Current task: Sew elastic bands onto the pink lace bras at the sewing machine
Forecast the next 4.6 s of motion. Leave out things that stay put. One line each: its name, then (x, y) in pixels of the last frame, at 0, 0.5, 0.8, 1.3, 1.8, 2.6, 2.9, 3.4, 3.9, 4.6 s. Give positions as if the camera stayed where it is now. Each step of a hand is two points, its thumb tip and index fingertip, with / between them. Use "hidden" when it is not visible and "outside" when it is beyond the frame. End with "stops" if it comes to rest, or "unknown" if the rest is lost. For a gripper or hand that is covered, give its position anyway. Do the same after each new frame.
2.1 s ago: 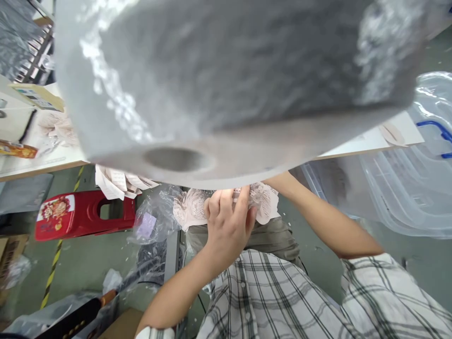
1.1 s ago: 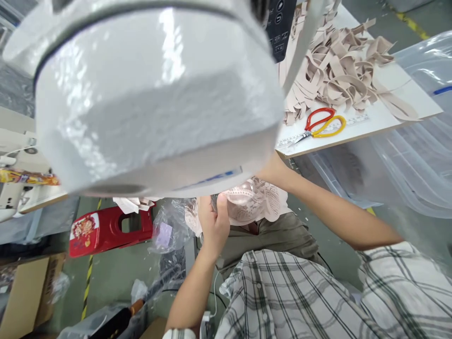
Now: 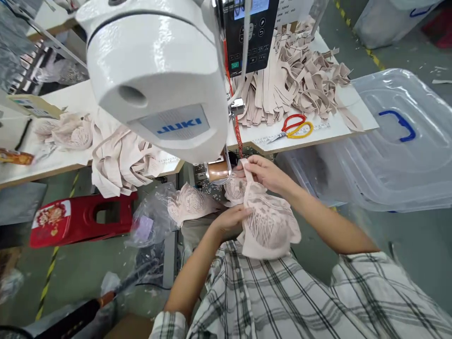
pink lace bra: (266, 224) (230, 205) (231, 204) (229, 194) (229, 207) (230, 193) (228, 198) (225, 198) (228, 207) (229, 207)
pink elastic strap: (247, 172) (292, 173) (253, 189) (226, 204) (227, 190) (216, 212) (217, 206) (220, 204) (225, 190) (228, 193)
left hand: (252, 209)/(249, 219) (188, 195)/(187, 194) (202, 194)/(208, 192) (223, 204)/(220, 210) (217, 201)/(222, 205) (212, 206)/(215, 211) (216, 203)/(215, 205) (214, 197)/(216, 204) (215, 198)/(219, 199) (219, 194)/(222, 195)
right hand: (243, 163)/(248, 166) (338, 133)/(347, 155) (249, 180)/(257, 177) (228, 204)/(228, 205) (226, 194)/(229, 198) (219, 215)/(223, 220) (219, 207)/(216, 212) (219, 207)/(213, 209) (226, 187)/(225, 192) (226, 195)/(223, 200)

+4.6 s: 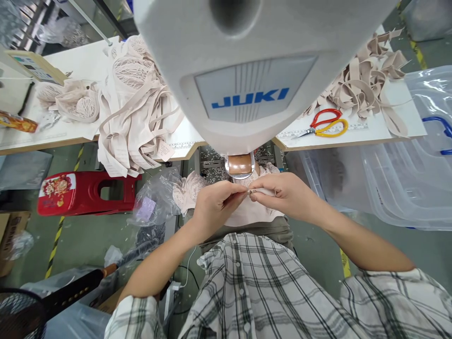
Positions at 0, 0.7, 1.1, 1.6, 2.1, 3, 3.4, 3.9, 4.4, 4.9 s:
pink lace bra: (254, 207) (254, 204) (254, 192) (247, 192) (259, 189) (261, 179) (264, 179) (262, 180) (253, 190) (222, 209)
pink elastic strap: (254, 191) (252, 179) (249, 162) (244, 164) hidden hidden hidden hidden (256, 162) (209, 179)
left hand: (246, 192)/(247, 193) (240, 178)/(236, 183) (220, 177)/(238, 169) (221, 176)/(237, 169) (231, 179)/(242, 165) (232, 172)/(238, 162) (235, 173)/(242, 162) (231, 174)/(236, 161) (235, 185)/(235, 186) (194, 187)/(198, 191)
right hand: (252, 194)/(246, 198) (247, 176)/(245, 181) (248, 163)/(255, 174) (250, 167)/(243, 165) (255, 163)/(246, 154) (251, 151)/(247, 155) (254, 152)/(244, 149) (252, 154)/(246, 150) (252, 179)/(258, 186) (209, 181)/(214, 182)

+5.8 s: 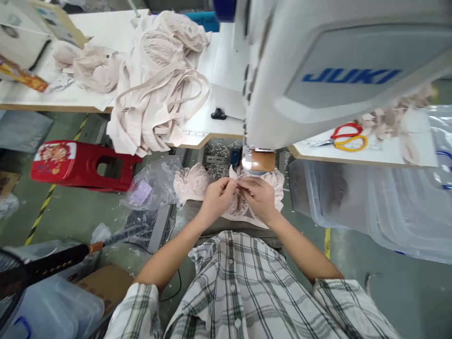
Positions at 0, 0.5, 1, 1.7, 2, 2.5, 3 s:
red and yellow scissors: (343, 138) (337, 139) (278, 209) (267, 208) (256, 203) (267, 204) (315, 141)
pink elastic strap: (230, 180) (235, 182) (240, 185) (237, 179) (236, 177) (233, 174) (231, 177)
left hand: (234, 181)/(233, 192) (243, 181)/(241, 192) (241, 176)/(244, 187) (236, 176)/(234, 190) (238, 178)/(237, 190) (230, 174)/(231, 184) (222, 174)/(228, 175)
right hand: (237, 189)/(230, 188) (338, 140)/(334, 134) (277, 215)/(276, 199) (265, 214)/(263, 200) (255, 208)/(254, 194) (266, 208)/(262, 197) (312, 137)/(314, 142)

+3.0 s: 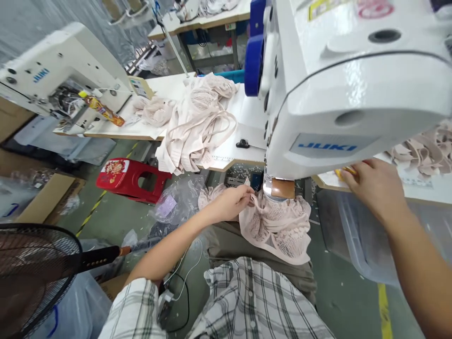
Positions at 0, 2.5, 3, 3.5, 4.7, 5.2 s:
pink lace bra: (275, 226) (290, 203) (280, 204) (279, 203) (289, 221) (282, 269)
red and yellow scissors: (342, 173) (357, 172) stops
pink elastic strap: (254, 200) hidden hidden hidden (331, 247) hidden
left hand: (246, 196)/(251, 198) (273, 186)/(272, 186) (265, 184)/(269, 185) (267, 184)/(270, 188) (276, 219)/(275, 224) (266, 245)/(254, 260)

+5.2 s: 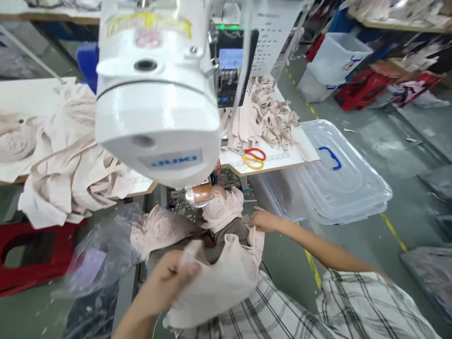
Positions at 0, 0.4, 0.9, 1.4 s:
pink lace bra: (218, 273) (245, 247) (229, 235) (218, 236)
pink elastic strap: hidden hidden (252, 141) (230, 208)
left hand: (195, 261)/(195, 280) (253, 245)/(243, 251) (224, 222)/(214, 238) (208, 222)/(214, 227)

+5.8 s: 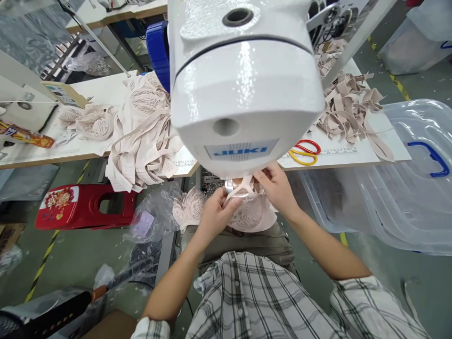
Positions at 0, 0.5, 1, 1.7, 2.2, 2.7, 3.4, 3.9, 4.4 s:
pink lace bra: (251, 207) (263, 213) (261, 205) stops
pink elastic strap: (243, 186) (294, 199) hidden hidden hidden hidden hidden hidden hidden
small metal bobbin case: hidden hidden hidden hidden (240, 214) (251, 230) (247, 224) (342, 133) hidden
left hand: (239, 197)/(232, 201) (257, 216)/(251, 210) (259, 197)/(237, 185) (263, 196)/(252, 183) (252, 203)/(246, 206) (254, 231)/(253, 223) (253, 229)/(249, 222) unknown

